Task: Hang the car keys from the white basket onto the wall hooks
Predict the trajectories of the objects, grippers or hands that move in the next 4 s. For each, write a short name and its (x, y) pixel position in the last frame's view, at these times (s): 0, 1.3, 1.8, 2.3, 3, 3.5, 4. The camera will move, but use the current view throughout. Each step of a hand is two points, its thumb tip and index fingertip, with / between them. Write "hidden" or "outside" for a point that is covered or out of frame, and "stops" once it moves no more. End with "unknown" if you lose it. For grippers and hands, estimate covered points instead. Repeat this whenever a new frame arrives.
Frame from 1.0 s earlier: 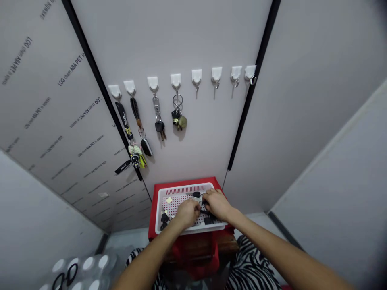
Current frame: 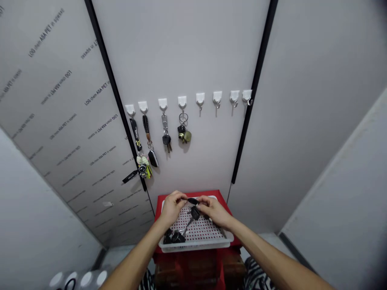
small bunch of black keys: (193, 207) (201, 121) stops
splayed bunch of black keys: (200, 208) (200, 208) (200, 208) (198, 207) (221, 112) (219, 118) (217, 118)
left hand: (185, 200)/(188, 201) (194, 142)/(197, 131) (190, 215)/(193, 206) (193, 214)/(194, 203) (216, 122)/(214, 111) (210, 144)/(209, 131) (171, 237)/(179, 231)
right hand: (197, 206)/(195, 205) (209, 120)/(206, 117) (206, 209)/(206, 209) (204, 205)/(204, 209) (225, 104)/(225, 107) (230, 113)/(226, 112) (218, 215)/(215, 215)

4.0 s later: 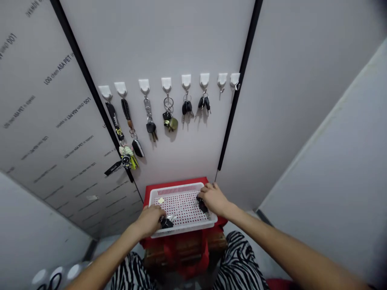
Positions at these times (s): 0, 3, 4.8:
black and silver key bunch: (166, 222) (219, 105) (219, 105)
black car key with round fob: (203, 205) (203, 205) (237, 100)
left hand: (158, 224)/(166, 218) (176, 215)/(179, 213) unknown
right hand: (204, 200)/(201, 201) (223, 132)/(219, 130) (244, 88)/(241, 90)

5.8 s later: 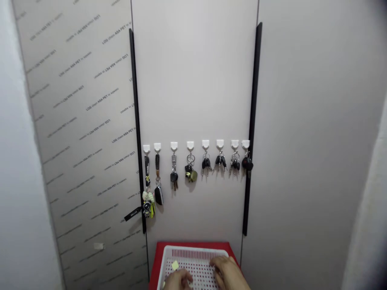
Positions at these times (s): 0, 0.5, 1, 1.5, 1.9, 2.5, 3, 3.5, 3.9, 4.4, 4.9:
black lanyard keychain with neon tag: (148, 197) (148, 197) (148, 197) (148, 197) (152, 200) (139, 187) (139, 181) (146, 197) (179, 275) (175, 261) (175, 261)
car fob with braided leather strap: (158, 183) (158, 183) (158, 183) (158, 183) (158, 181) (140, 168) (138, 160) (147, 174) (190, 279) hidden hidden
keys with silver clip: (174, 174) (174, 174) (174, 174) (174, 174) (169, 173) (172, 176) (192, 227) (201, 276) (201, 271) stops
key ring with olive fob: (190, 172) (190, 172) (190, 172) (190, 172) (190, 172) (190, 172) (190, 172) (190, 172) (190, 172) (192, 169) (186, 154)
left hand: (189, 283)/(192, 272) (171, 180)/(155, 153) (172, 181)/(158, 154) (153, 181)/(140, 170) (153, 176)/(154, 177) (137, 158)/(136, 155) (143, 150)/(140, 148) (153, 157)/(151, 157) (189, 253)/(193, 242) (194, 174)/(189, 170) (181, 146)/(182, 148)
right hand: (219, 271)/(208, 264) (185, 179)/(197, 149) (178, 181)/(190, 152) (170, 183)/(173, 170) (168, 173)/(169, 174) (173, 174)/(174, 175) (191, 225)/(194, 226) (206, 278)/(203, 277) (212, 182)/(211, 176) (209, 163)/(208, 161) (206, 164)/(204, 164)

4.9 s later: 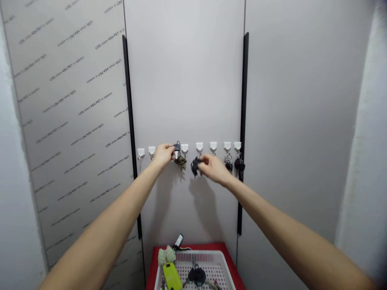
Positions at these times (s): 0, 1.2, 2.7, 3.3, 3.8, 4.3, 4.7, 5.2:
key ring with olive fob: (180, 157) (208, 274) stops
black and silver key bunch: (229, 164) (218, 159) (218, 150) (216, 164) (217, 151) (215, 147) (208, 203) hidden
left hand: (175, 149)/(176, 151) (212, 163)/(212, 163) (215, 140)/(214, 142) (209, 161)/(213, 160) (207, 137)/(209, 135) (206, 145)/(208, 142) (199, 196)/(205, 192) unknown
right hand: (200, 166)/(198, 166) (233, 156)/(233, 156) (222, 149)/(222, 150) (223, 167)/(222, 166) (219, 149)/(218, 151) (216, 141)/(217, 144) (212, 199)/(209, 202) (240, 168)/(242, 163)

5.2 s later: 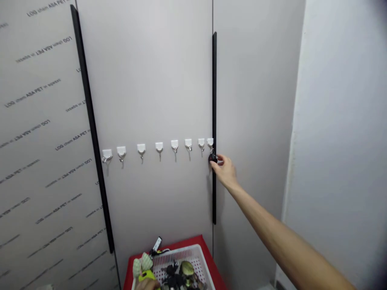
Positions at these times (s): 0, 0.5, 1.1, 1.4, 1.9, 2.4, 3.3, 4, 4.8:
black lanyard keychain with neon tag: (145, 267) (145, 267) (145, 267) (145, 267) (145, 267) (145, 267) (149, 282) (139, 242) (109, 226)
black car key with round fob: (213, 159) (215, 139) hidden hidden hidden hidden hidden hidden hidden
right hand: (211, 163)/(213, 158) (216, 138)/(218, 139) (183, 209)/(184, 227) (180, 168)/(175, 190) (169, 177)/(166, 200) (159, 196)/(157, 219) (164, 252)/(160, 253) (143, 204)/(146, 199) (105, 178)/(105, 181)

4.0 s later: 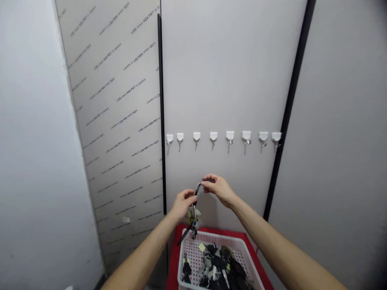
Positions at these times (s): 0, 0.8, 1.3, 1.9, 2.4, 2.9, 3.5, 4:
black lanyard keychain with neon tag: (193, 213) (171, 193) (171, 182) stops
left hand: (198, 197)/(198, 194) (175, 161)/(175, 165) (166, 152)/(166, 153) (169, 151)/(167, 151) (188, 214)/(189, 210) (211, 262)/(211, 253) (195, 241)/(196, 238) (195, 247)/(198, 244)
right hand: (202, 184)/(202, 181) (175, 156)/(173, 158) (168, 146)/(168, 141) (169, 143)/(169, 145) (211, 221)/(209, 222) (229, 262)/(223, 253) (235, 246)/(231, 246) (223, 252)/(222, 253)

